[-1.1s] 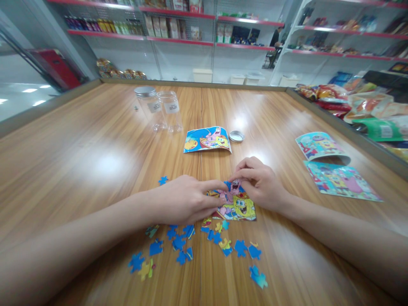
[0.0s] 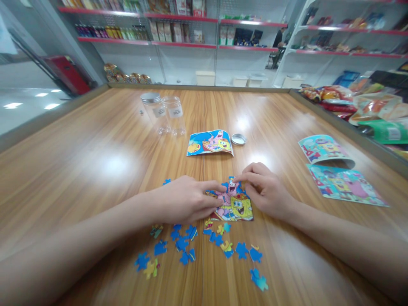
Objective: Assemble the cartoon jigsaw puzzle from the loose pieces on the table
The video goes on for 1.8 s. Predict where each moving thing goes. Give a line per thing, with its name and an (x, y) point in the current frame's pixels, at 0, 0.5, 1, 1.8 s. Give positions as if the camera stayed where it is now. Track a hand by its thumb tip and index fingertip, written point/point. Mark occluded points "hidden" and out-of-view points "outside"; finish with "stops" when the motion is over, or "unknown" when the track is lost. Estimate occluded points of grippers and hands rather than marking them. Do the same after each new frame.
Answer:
left hand: (212, 211)/(223, 206) (218, 210)/(220, 203) stops

